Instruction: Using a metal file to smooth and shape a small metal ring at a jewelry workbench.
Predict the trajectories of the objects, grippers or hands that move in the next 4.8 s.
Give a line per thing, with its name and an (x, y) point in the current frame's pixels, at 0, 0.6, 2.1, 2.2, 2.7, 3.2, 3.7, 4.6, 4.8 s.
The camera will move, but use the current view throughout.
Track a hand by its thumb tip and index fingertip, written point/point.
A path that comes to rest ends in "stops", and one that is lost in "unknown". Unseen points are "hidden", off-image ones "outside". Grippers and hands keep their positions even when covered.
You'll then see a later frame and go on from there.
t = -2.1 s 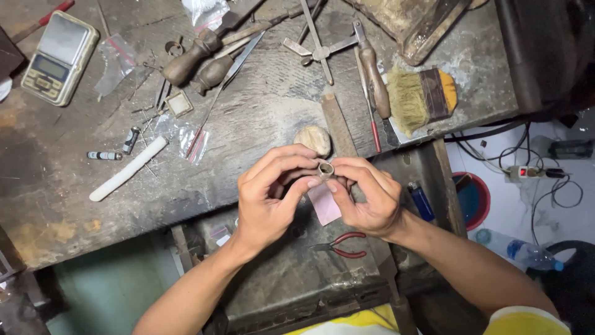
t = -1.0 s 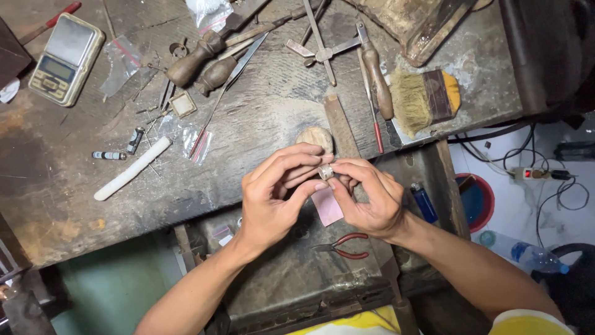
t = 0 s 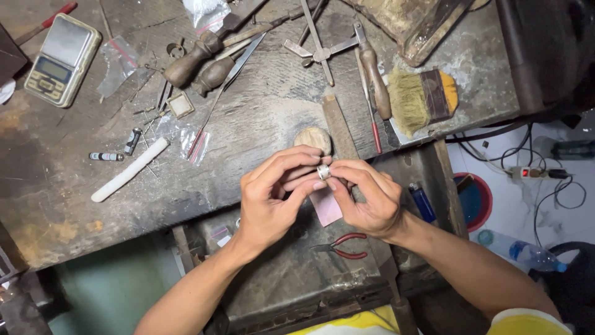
small silver ring: (324, 172) (321, 172) (303, 162) (298, 153) (296, 151) stops
long flat metal file: (350, 155) (350, 155) (350, 155) (350, 155) (362, 194) (344, 234) (328, 204) (345, 216) (340, 245)
left hand: (321, 179)/(317, 160) (319, 176)/(320, 157) (304, 165)/(301, 150) (297, 155)/(297, 138) (296, 157)/(295, 143) (292, 150)/(288, 153) stops
right hand: (328, 172)/(327, 171) (324, 185)/(322, 177) (327, 186)/(334, 188) (342, 188)/(350, 193) (359, 238)/(369, 206) (362, 280)/(358, 253) (338, 246)/(339, 216) (359, 264)/(358, 235) (353, 279)/(354, 255)

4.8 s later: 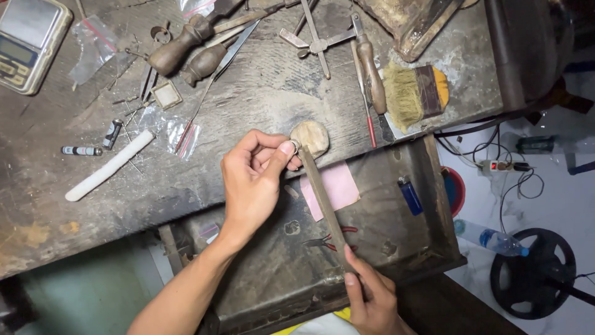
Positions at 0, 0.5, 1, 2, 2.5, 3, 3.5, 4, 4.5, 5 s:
long flat metal file: (338, 242) (316, 195) (297, 136) (283, 123) (293, 133) (336, 240) (288, 137) (335, 231) (285, 131) (335, 242)
right hand: (350, 274)/(350, 250) (328, 237)/(327, 212) (336, 195)/(332, 169) (310, 176)/(301, 146) (310, 184)/(306, 153) (347, 274)/(348, 250) (313, 182)/(307, 150) (349, 267)/(351, 243) (312, 176)/(305, 145) (349, 274)/(348, 252)

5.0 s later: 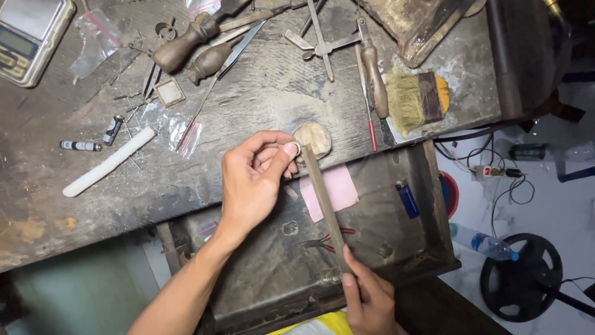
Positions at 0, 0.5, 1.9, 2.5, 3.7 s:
long flat metal file: (338, 242) (298, 134) (339, 234) (306, 143) (340, 232)
right hand: (349, 274)/(348, 252) (315, 179)/(311, 147) (349, 270)/(351, 243) (325, 190)/(321, 157) (348, 265)/(351, 239)

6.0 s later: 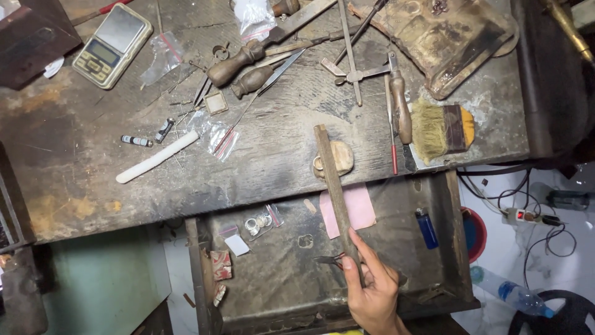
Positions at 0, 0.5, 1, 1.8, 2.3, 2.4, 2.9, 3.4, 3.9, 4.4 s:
long flat metal file: (343, 223) (342, 225) (342, 225) (342, 226) (342, 230) (343, 231) (342, 229) (349, 235) (337, 228) (342, 200)
right hand: (346, 260)/(354, 233) (346, 262)/(353, 234) (345, 261)/(353, 233) (344, 262)/(351, 234) (344, 265)/(353, 234) (345, 267)/(354, 236) (342, 271)/(352, 236) (359, 278)/(359, 250) (341, 267)/(343, 241) (347, 247)/(353, 220)

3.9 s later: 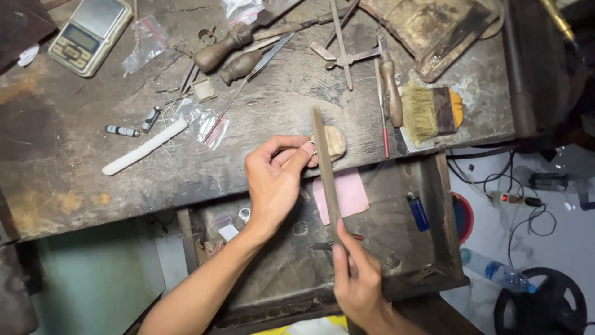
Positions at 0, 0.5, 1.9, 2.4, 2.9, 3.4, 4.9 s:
long flat metal file: (334, 211) (338, 183) (330, 168) (353, 211) (317, 136) (351, 225) (345, 227)
right hand: (338, 249)/(340, 224) (344, 229)/(350, 202) (337, 211)/(340, 182) (360, 257)/(364, 231) (330, 183)/(330, 152) (363, 262)/(363, 243) (350, 263)/(352, 242)

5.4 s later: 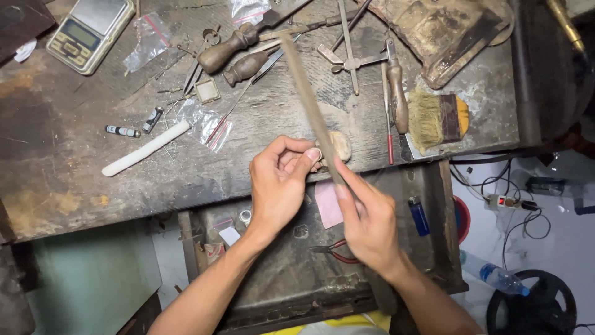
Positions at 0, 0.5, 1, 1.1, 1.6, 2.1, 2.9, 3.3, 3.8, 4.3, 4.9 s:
long flat metal file: (324, 142) (345, 211) (351, 172) (359, 219) (318, 140) (319, 140) (349, 235) (322, 146) (350, 240) (318, 137) (339, 201)
right hand: (343, 189)/(337, 166) (349, 250)/(352, 225) (361, 230)/(363, 204) (366, 265)/(366, 241) (336, 186)/(330, 165) (328, 189)/(330, 159) (358, 273)/(358, 252) (333, 188)/(332, 166) (359, 280)/(360, 257) (334, 178)/(329, 149) (342, 242)/(346, 214)

